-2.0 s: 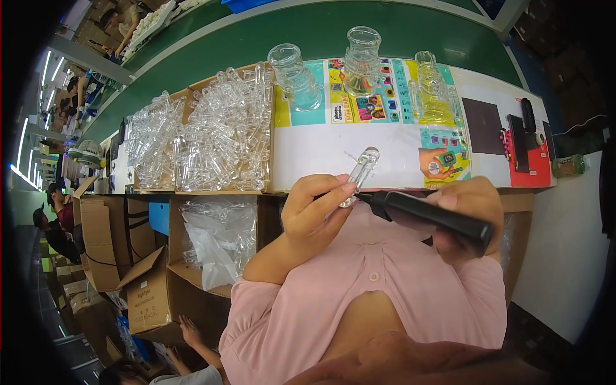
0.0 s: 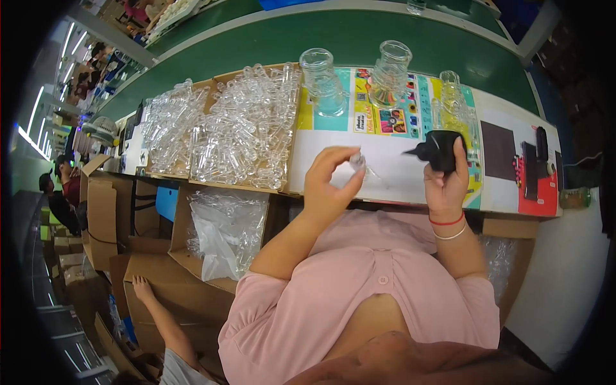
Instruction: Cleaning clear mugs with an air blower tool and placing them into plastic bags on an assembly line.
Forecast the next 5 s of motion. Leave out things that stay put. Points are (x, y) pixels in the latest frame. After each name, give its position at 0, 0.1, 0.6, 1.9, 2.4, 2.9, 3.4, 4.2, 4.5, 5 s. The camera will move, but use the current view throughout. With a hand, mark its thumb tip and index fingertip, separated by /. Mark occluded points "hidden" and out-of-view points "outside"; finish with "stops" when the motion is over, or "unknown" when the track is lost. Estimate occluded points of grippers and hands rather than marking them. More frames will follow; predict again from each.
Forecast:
black glue bottle with nozzle: (440, 151) (432, 149) (436, 156) (443, 166) (443, 167) (444, 167) (451, 202) (440, 209) (441, 208) (440, 221)
clear plastic arm piece: (357, 162) (354, 135) (335, 131) stops
clear plastic arm piece: hidden hidden hidden (354, 181) (354, 177) (367, 180) (382, 179) (380, 179) stops
left hand: (360, 172)/(355, 149) (358, 146)/(355, 126) (317, 142)/(308, 127) (352, 167)/(356, 154) (350, 182)/(351, 172) (364, 193)/(362, 173) (370, 202)/(365, 177) (370, 209)/(362, 185) (369, 210)/(366, 186) (363, 202)/(366, 179)
right hand: (460, 142)/(450, 138) (450, 141)/(442, 139) (449, 147)/(441, 146) (460, 154)/(446, 152) (460, 155)/(449, 154) (466, 154)/(454, 154) (480, 211)/(467, 174) (454, 218)/(454, 188) (457, 215)/(457, 185) (439, 232)/(456, 202)

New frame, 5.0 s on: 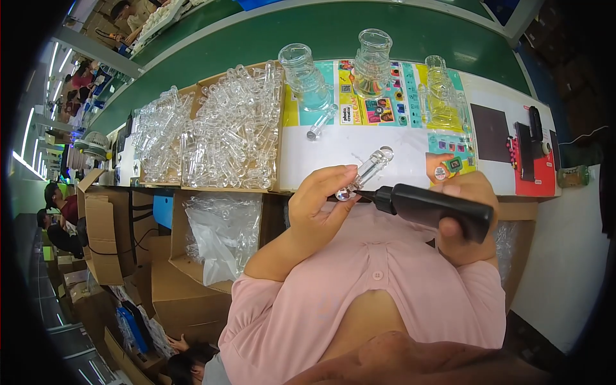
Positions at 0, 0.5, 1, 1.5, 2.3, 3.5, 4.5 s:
black glue bottle with nozzle: (430, 209) (425, 235) (422, 240) (414, 244) (425, 224) (428, 123) (421, 126)
clear plastic arm piece: (366, 173) (369, 190) (362, 196) (368, 190) (373, 193) (361, 166) (439, 170)
left hand: (353, 194)/(352, 171) (358, 203)/(351, 172) (358, 211)/(350, 181) (356, 204)/(341, 179) (358, 206)/(346, 180) (354, 154)/(357, 143) (384, 97)/(346, 68)
right hand: (430, 221)/(446, 189) (419, 259)/(441, 232) (418, 263)/(444, 242) (409, 262)/(433, 248) (424, 249)/(447, 215) (420, 128)/(431, 110) (446, 170)/(466, 143)

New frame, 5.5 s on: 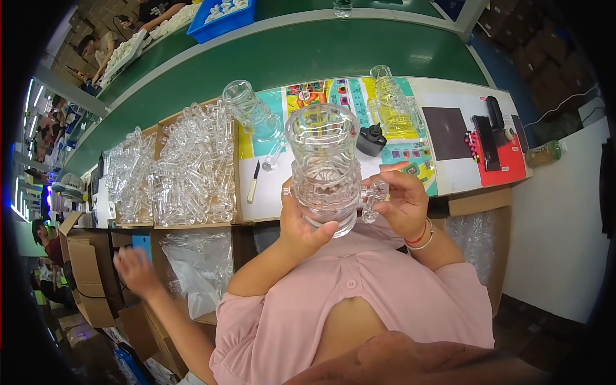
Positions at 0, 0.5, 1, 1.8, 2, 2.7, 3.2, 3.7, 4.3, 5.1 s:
clear plastic arm piece: (275, 154) (275, 154) (275, 154) (275, 154) (275, 154) (310, 199) hidden hidden hidden hidden
clear plastic arm piece: (373, 198) (370, 221) (308, 228) (234, 232) (229, 231) (253, 235) hidden hidden hidden hidden
clear mug-shaped plastic body: (325, 171) (328, 198) (334, 296) (232, 220) (224, 217) (254, 203) (302, 234) (340, 282) (406, 146) (430, 99)
left hand: (336, 227)/(305, 168) (341, 251)/(317, 183) (347, 284)/(347, 252) (239, 244)/(243, 201) (235, 240)/(236, 200) (284, 242)/(260, 194) (311, 264)/(299, 211) (326, 291)/(331, 254) (347, 231)/(336, 181) (192, 174)/(179, 170)
right hand: (373, 209)/(383, 175) (391, 231)/(383, 172) (389, 271)/(344, 243) (282, 190)/(276, 186) (288, 146)/(283, 133) (320, 206)/(308, 180) (360, 208)/(310, 179) (367, 259)/(322, 242) (435, 155)/(424, 144) (463, 107)/(468, 100)

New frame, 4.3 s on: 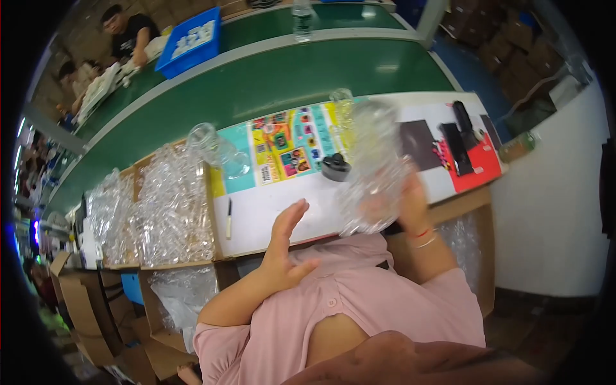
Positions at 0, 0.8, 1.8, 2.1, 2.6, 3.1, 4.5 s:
black glue bottle with nozzle: (336, 167) (336, 167) (352, 182) (344, 203) (354, 197) (380, 182) (333, 251)
clear mug-shaped plastic body: (373, 168) (394, 118) stops
clear plastic arm piece: hidden hidden (282, 212) (276, 209) (274, 214) (283, 227) (290, 233)
left hand: (320, 258)/(305, 212) (173, 211)/(161, 208) (283, 219)/(276, 199) (273, 225)/(265, 214) (271, 227)/(264, 214) (278, 247)/(258, 234) (289, 259)/(266, 253)
right hand: (403, 174)/(392, 163) (430, 119)/(436, 111) (350, 187)/(353, 171) (342, 210)/(342, 193) (350, 213)/(351, 187) (410, 194)/(397, 163) (356, 255)/(346, 216)

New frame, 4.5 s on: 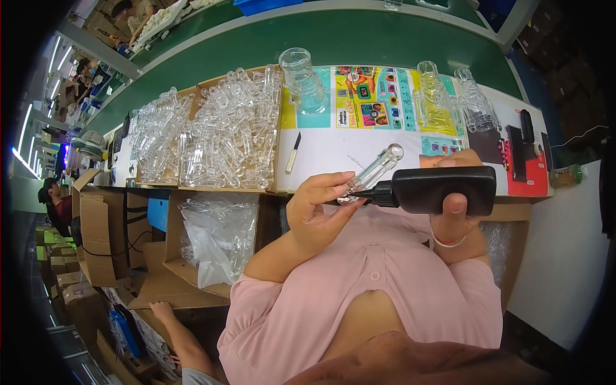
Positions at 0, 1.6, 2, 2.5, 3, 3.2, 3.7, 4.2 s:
black glue bottle with nozzle: (433, 191) (428, 247) (420, 256) (419, 255) (431, 143) (416, 136) (436, 138) (435, 140)
clear plastic arm piece: (372, 173) (366, 213) (361, 207) (357, 197) (356, 174) (331, 125) (315, 123) (315, 123)
left hand: (359, 203)/(344, 187) (350, 215)/(346, 184) (351, 214)/(345, 184) (350, 209)/(338, 183) (351, 182)/(340, 159) (335, 136)/(326, 120) (285, 133)/(273, 122) (181, 160)/(177, 161)
right hand: (450, 201)/(442, 164) (432, 276)/(451, 231) (421, 252)/(435, 245) (416, 282)/(433, 247) (453, 133)/(440, 126) (432, 123)/(423, 124) (442, 127)/(430, 127) (442, 129)/(429, 130)

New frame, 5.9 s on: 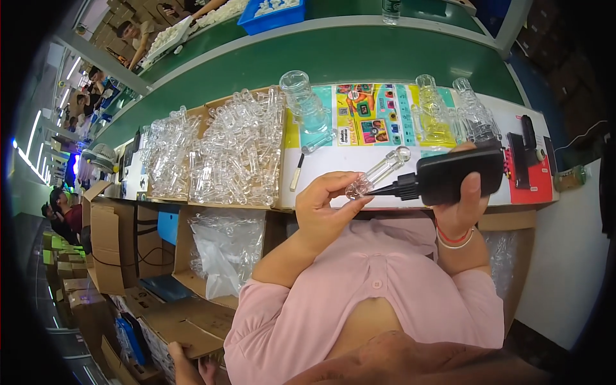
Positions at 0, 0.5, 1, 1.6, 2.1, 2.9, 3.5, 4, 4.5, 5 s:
black glue bottle with nozzle: (449, 176) (440, 200) (437, 199) (429, 222) (420, 246) (420, 247) (413, 250) (451, 173) (472, 115) (479, 155)
clear plastic arm piece: (378, 172) (379, 176) (378, 177) (368, 177) (370, 188) (374, 207) (367, 193) (363, 184) (357, 180) (370, 185)
left hand: (365, 199)/(355, 175) (364, 206)/(353, 185) (360, 206)/(352, 186) (355, 203)/(352, 186) (354, 206)/(350, 183) (356, 219)/(350, 189) (356, 212)/(345, 186) (353, 202)/(344, 182) (344, 179)/(341, 159) (357, 172)/(358, 158)
right hand: (482, 175)/(459, 150) (454, 215)/(450, 173) (450, 209)/(448, 174) (423, 233)/(440, 200) (408, 266)/(431, 238) (411, 269)/(436, 241) (406, 264)/(428, 247) (476, 172)/(484, 135) (482, 124)/(479, 113) (474, 152)/(486, 146)

